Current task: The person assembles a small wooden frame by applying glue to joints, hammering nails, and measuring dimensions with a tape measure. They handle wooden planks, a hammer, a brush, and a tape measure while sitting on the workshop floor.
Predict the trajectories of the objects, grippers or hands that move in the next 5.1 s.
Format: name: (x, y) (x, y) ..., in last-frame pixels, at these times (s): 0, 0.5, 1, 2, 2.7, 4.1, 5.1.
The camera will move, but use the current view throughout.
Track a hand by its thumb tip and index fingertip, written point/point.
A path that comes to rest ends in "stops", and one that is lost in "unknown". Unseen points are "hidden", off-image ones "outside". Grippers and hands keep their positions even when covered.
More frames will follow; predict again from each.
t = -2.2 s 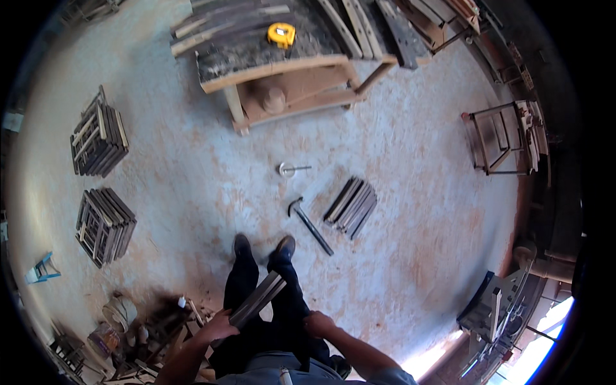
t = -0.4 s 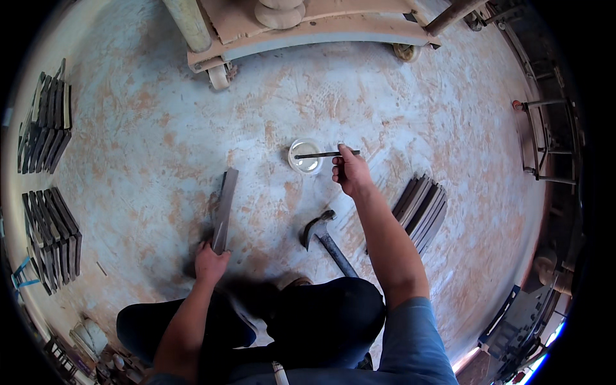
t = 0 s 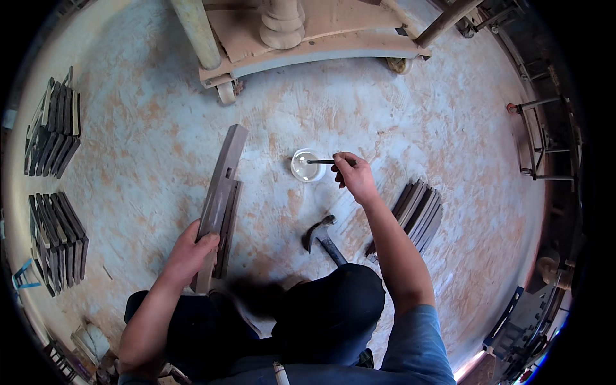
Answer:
dark wooden rail with two mortises: (218, 205) (234, 208) (235, 207) (238, 206) (251, 206) (253, 196) (218, 185)
thin black glue brush: (329, 162) (332, 165) (336, 165) (339, 170) (371, 157) (293, 176) (334, 156)
left hand: (217, 236)/(217, 226) (222, 225)/(228, 231) (221, 221)/(228, 228) (222, 219)/(231, 225) (236, 213)/(245, 223) (240, 219)/(245, 215) (199, 191)/(220, 211)
right hand: (336, 157)/(333, 158) (337, 162)/(335, 162) (348, 159)/(343, 163) (362, 163)/(348, 170) (411, 150)/(400, 158) (324, 170)/(322, 175) (352, 152)/(349, 153)

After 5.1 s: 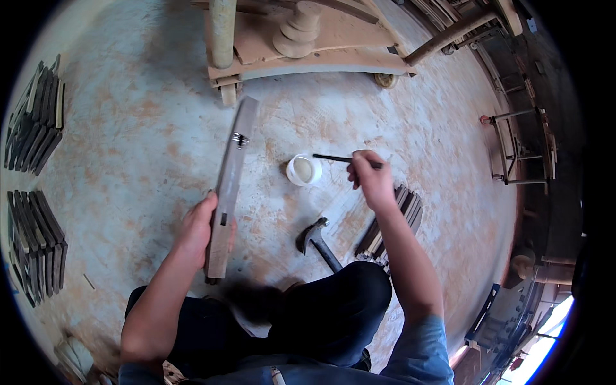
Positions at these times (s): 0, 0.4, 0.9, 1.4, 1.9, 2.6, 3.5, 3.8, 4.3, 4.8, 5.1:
dark wooden rail with two mortises: (230, 185) (189, 185) (184, 168) (202, 160) (221, 162) (213, 159) (190, 158) (188, 161) (168, 185) (184, 219) (183, 225)
thin black glue brush: (346, 160) (317, 168) (325, 176) (366, 163) (318, 199) (298, 207) (288, 204) (289, 199) (304, 158) (336, 151) (331, 162)
left hand: (211, 191)/(230, 211) (175, 192)/(190, 198) (179, 188)/(190, 184) (203, 179)/(216, 178) (222, 182)/(238, 178) (221, 183)/(235, 177) (209, 180)/(220, 165) (202, 185)/(216, 165) (184, 187)/(183, 187) (185, 234)/(177, 228) (217, 233)/(203, 226)
right hand: (354, 157)/(349, 158) (316, 169)/(315, 168) (341, 170)/(336, 173) (394, 160)/(385, 165) (352, 194)/(338, 194) (311, 206)/(307, 204) (311, 207)/(303, 206) (320, 190)/(310, 196) (348, 152)/(330, 154) (354, 144)/(345, 147) (336, 156)/(333, 160)

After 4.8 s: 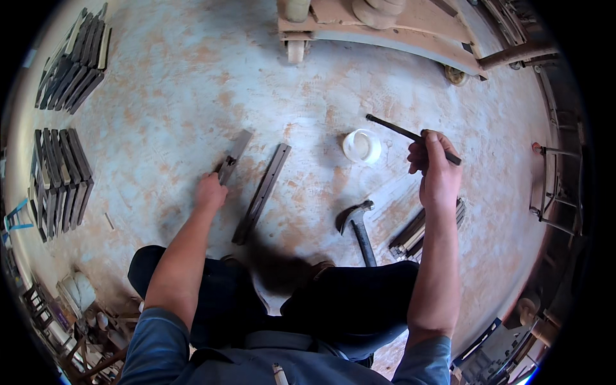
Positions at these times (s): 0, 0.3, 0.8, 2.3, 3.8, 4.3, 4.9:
dark wooden rail with two mortises: (262, 194) (262, 194) (279, 182) (298, 163) (279, 145) (229, 120) (231, 114)
thin black glue brush: (411, 136) (399, 145) (378, 151) (384, 145) (389, 141) (381, 148) (416, 136)
left hand: (224, 187)/(216, 180) (258, 193)/(245, 182) (274, 197)/(270, 193) (295, 183)/(292, 174) (262, 140)/(275, 149) (223, 121)/(237, 117) (233, 121)/(242, 110)
right hand: (432, 133)/(420, 134) (404, 140)/(399, 144) (375, 151)/(376, 149) (388, 141)/(380, 146) (391, 137)/(388, 139) (383, 147)/(380, 146) (444, 130)/(429, 134)

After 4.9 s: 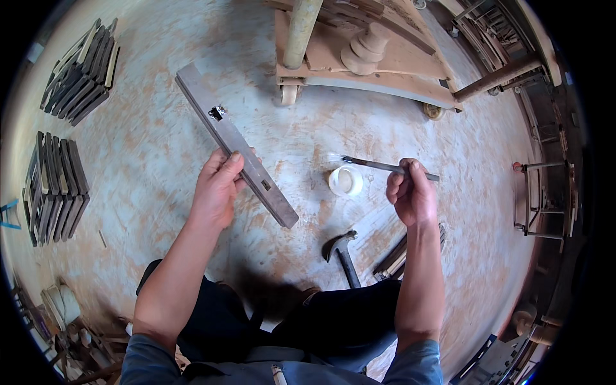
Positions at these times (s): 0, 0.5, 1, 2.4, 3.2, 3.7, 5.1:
dark wooden rail with two mortises: (230, 224) (230, 224) (230, 224) (230, 224) (230, 224) (248, 211) (305, 180)
dark wooden rail with two mortises: (237, 149) (244, 154) (243, 154) (234, 190) (223, 222) (213, 214) (213, 214)
thin black glue brush: (387, 167) (337, 191) (319, 203) (384, 169) (362, 181) stops
left hand: (236, 155)/(243, 147) (244, 158)/(250, 153) (248, 161)/(251, 154) (247, 197)/(239, 196) (232, 227)/(223, 221) (244, 205)/(239, 187) (289, 188)/(289, 181)
right hand: (412, 160)/(399, 165) (349, 187)/(341, 189) (322, 207)/(321, 202) (388, 160)/(382, 167) (416, 180)/(410, 182) (402, 270)/(408, 271) (327, 228)/(323, 230)

